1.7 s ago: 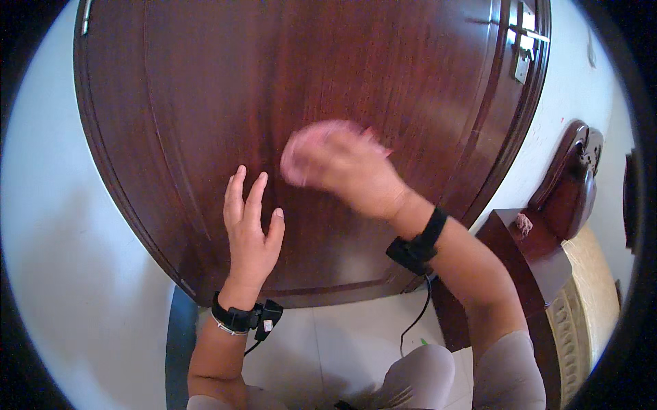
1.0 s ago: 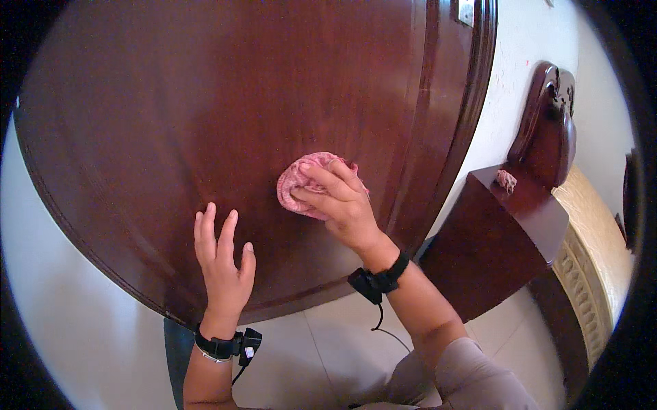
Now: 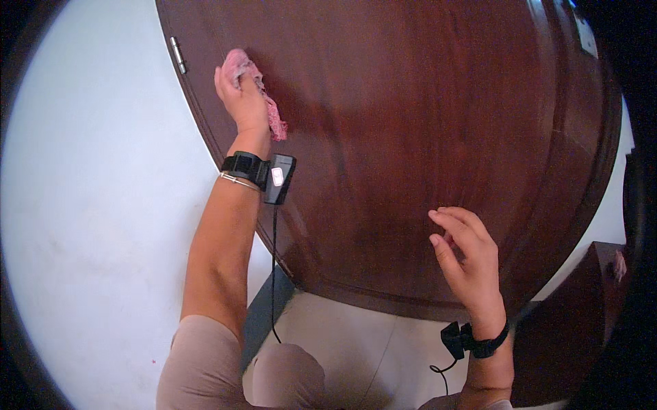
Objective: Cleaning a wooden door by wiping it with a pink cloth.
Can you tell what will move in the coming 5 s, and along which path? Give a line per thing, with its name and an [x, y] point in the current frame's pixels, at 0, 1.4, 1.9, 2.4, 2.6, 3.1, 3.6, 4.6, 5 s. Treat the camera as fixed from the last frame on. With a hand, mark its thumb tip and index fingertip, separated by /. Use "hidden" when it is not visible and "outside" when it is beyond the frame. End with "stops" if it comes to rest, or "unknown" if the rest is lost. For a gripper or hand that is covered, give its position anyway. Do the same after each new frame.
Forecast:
pink patterned cloth: [251, 87] [411, 97] [456, 231] [484, 73] [467, 224] [497, 192] [490, 193] [531, 134] [543, 140]
left hand: [249, 72]/[237, 60] [379, 88]/[392, 71] [447, 232]/[457, 229] [482, 89]/[488, 79] [474, 239]/[483, 233] [495, 199]/[513, 158] [476, 194]/[483, 153] [520, 147]/[538, 125] [521, 135]/[548, 127]
right hand: [435, 241]/[436, 213] [443, 242]/[440, 229] [490, 209]/[497, 196] [522, 211]/[527, 198] [527, 211]/[527, 201] [514, 204]/[497, 191] [498, 216]/[495, 192] [547, 211]/[548, 200] [541, 221]/[541, 213]

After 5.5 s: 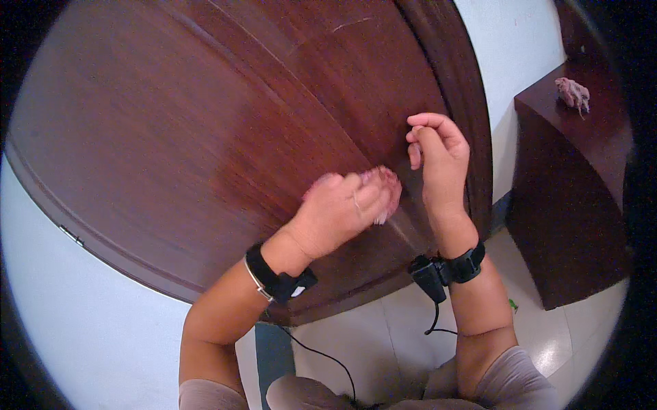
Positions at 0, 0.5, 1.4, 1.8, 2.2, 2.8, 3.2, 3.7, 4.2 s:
pink patterned cloth: [375, 193] [397, 98] [406, 43] outside outside [260, 65] [185, 197] [189, 28] outside
left hand: [368, 206]/[389, 187] [393, 128]/[419, 103] [379, 51]/[414, 31] outside outside [239, 78]/[260, 38] [189, 212]/[179, 183] [181, 53]/outside outside
right hand: [417, 129]/[411, 119] [438, 113]/[431, 103] [496, 112]/[496, 101] [500, 113]/[500, 102] [491, 111]/[490, 103] [464, 121]/[461, 112] [465, 118]/[463, 110] [484, 115]/[482, 106] [505, 109]/[504, 99]

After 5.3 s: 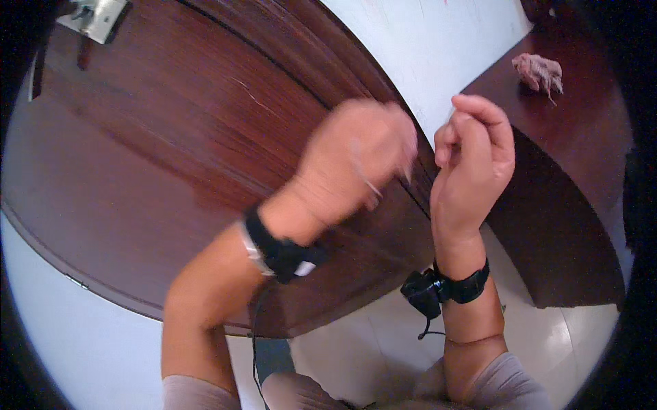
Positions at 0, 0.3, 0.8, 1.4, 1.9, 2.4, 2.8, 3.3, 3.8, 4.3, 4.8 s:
pink patterned cloth: [402, 138] [419, 117] [368, 222] [372, 190] [464, 193] [465, 151] [477, 196] [457, 235] [397, 210] [420, 219] [417, 245]
left hand: [392, 158]/[402, 146] [399, 145]/[411, 125] [363, 210]/[357, 195] [341, 301]/[321, 249] [293, 263]/[271, 245] [292, 262]/[268, 245] [295, 263]/[269, 248] stops
right hand: [457, 111]/[455, 98] [487, 114]/[483, 103] [432, 131]/[427, 121] [392, 197]/[356, 201] [461, 205]/[466, 184] [462, 148]/[472, 126] [469, 194]/[478, 191] [450, 222]/[459, 217] [401, 212]/[392, 204] [420, 231]/[420, 217] [423, 249]/[422, 240]

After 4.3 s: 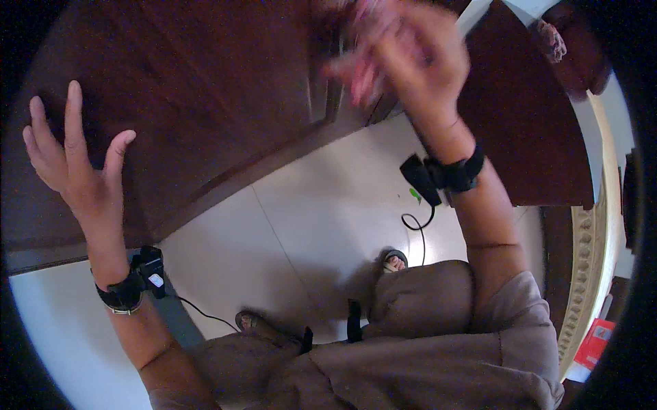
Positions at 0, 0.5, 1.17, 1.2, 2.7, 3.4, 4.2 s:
pink patterned cloth: [372, 49] [324, 109] [409, 84] [412, 76] [360, 115] [359, 87] [317, 139]
left hand: [130, 123]/[86, 81] [133, 119]/[85, 75] [126, 132]/[78, 94] [123, 133]/[76, 97] [97, 141]/[67, 117] [123, 131]/[83, 97] unknown
right hand: [365, 69]/[373, 46] [333, 115]/[331, 102] [403, 90]/[416, 80] [406, 82]/[422, 73] [384, 90]/[362, 93] [365, 74]/[343, 72] [325, 123]/[320, 127]

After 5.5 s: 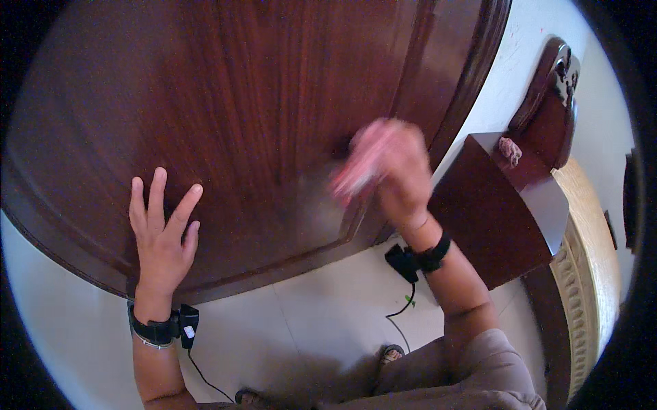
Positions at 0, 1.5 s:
pink patterned cloth: [368, 159] [272, 247]
left hand: [184, 224]/[195, 189] [180, 203]/[203, 169]
right hand: [371, 172]/[369, 153] [281, 255]/[262, 249]

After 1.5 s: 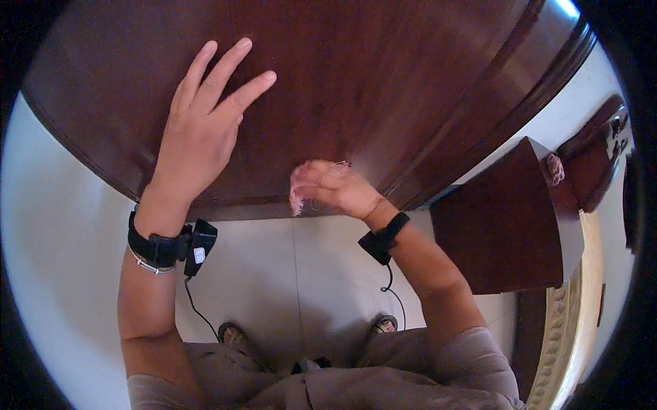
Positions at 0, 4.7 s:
pink patterned cloth: [310, 184] [331, 201]
left hand: [226, 110]/[268, 75] [191, 78]/[189, 37]
right hand: [317, 195]/[299, 183] [332, 203]/[331, 179]

